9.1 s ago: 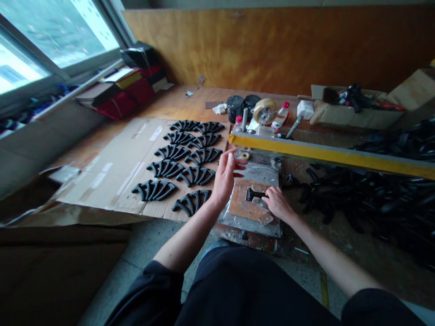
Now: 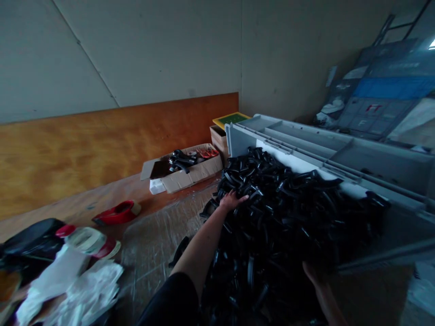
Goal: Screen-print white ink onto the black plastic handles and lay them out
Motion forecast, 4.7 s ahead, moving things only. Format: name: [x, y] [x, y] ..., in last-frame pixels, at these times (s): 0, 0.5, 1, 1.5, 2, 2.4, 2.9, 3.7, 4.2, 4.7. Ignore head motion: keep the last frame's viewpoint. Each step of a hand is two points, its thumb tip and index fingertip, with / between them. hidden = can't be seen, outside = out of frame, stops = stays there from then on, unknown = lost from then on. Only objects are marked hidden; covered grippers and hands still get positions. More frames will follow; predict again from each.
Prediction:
bunch of black plastic handles: hidden [259, 268] [254, 267] [243, 284] [210, 291] outside outside [244, 275] [206, 323] outside

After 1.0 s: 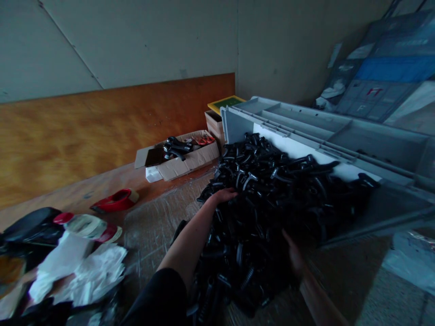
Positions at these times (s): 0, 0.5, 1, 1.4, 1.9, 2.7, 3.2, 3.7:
bunch of black plastic handles: [250, 244] [240, 258] [210, 265] [189, 302] [222, 310] [241, 251] [207, 290] [208, 323]
left hand: [239, 195]/[237, 192] [225, 210]/[227, 209] [196, 239]/[201, 236] [164, 296]/[176, 285] [177, 287]/[193, 283] [232, 216]/[239, 202] [198, 265]/[211, 246] outside
right hand: [280, 230]/[266, 231] [268, 239]/[259, 241] [227, 258]/[222, 238] outside/[195, 286] [311, 290]/[306, 271] [276, 230]/[272, 223] [216, 318]/[208, 274] outside/[298, 320]

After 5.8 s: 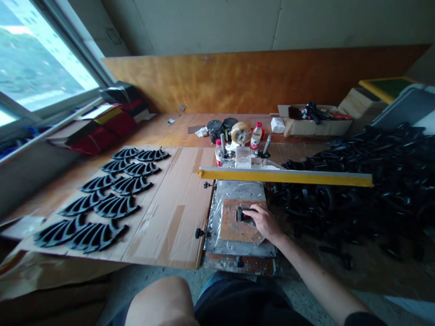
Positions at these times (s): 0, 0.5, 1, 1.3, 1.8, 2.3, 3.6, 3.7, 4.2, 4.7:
aluminium screen-printing frame: [272, 175] [272, 175] [263, 204] [255, 217] [252, 217] [253, 217] [257, 171] [257, 171] [272, 169] [256, 216]
small ink squeegee: [243, 159] [243, 159] [243, 159] [243, 184] [247, 228] [244, 213] [243, 157] stops
black plastic handle: [245, 215] [241, 219] hidden hidden hidden hidden [189, 218] [190, 219] [188, 220] [186, 224]
right hand: [253, 215]/[243, 213] [235, 230]/[230, 210] [290, 189]/[284, 189] [245, 190]/[243, 176] [252, 226]/[249, 230] [244, 218]/[239, 213] [299, 192]/[306, 191] [300, 192]/[307, 192] [255, 216]/[246, 211] [283, 199]/[280, 199]

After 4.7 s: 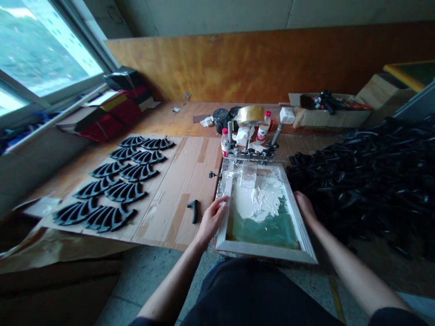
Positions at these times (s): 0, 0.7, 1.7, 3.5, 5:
aluminium screen-printing frame: [260, 206] [257, 206] [290, 157] [262, 207] [273, 188]
small ink squeegee: [249, 177] [259, 215] [254, 143] stops
left hand: [225, 203]/[227, 198] [227, 209]/[226, 202] [215, 160]/[224, 159] [224, 200]/[226, 195] [212, 175]/[224, 177]
right hand: [290, 191]/[287, 190] [261, 213]/[255, 217] [269, 191]/[273, 191] [290, 184]/[286, 179] [292, 160]/[289, 160]

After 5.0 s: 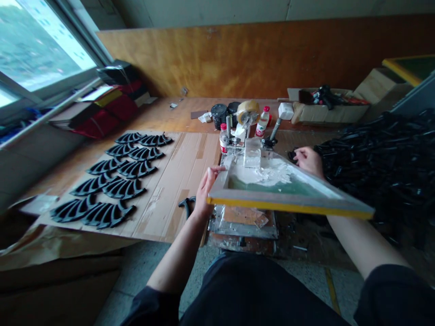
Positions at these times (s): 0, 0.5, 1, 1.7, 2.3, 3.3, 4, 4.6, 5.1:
aluminium screen-printing frame: [272, 181] [282, 152] [282, 152] [282, 152] [261, 201] [256, 200] [287, 150] [283, 152] [283, 152]
small ink squeegee: [252, 154] [252, 154] [252, 154] [252, 154] [252, 154] [253, 209] [253, 140] stops
black plastic handle: hidden [232, 208] [179, 208] stops
black plastic handle: hidden hidden hidden [259, 191] hidden hidden [251, 200] [168, 213] hidden
black plastic handle: hidden hidden hidden hidden hidden hidden hidden [324, 184] [256, 202]
left hand: [211, 170]/[223, 172] [239, 207]/[245, 214] [185, 208]/[184, 217] [200, 181]/[202, 183] [222, 189]/[226, 188] [228, 201]/[225, 195] [213, 156]/[225, 155] [181, 208]/[187, 214] unknown
right hand: [290, 155]/[287, 155] [248, 210]/[248, 212] [280, 195]/[283, 196] [271, 198]/[262, 190] unknown

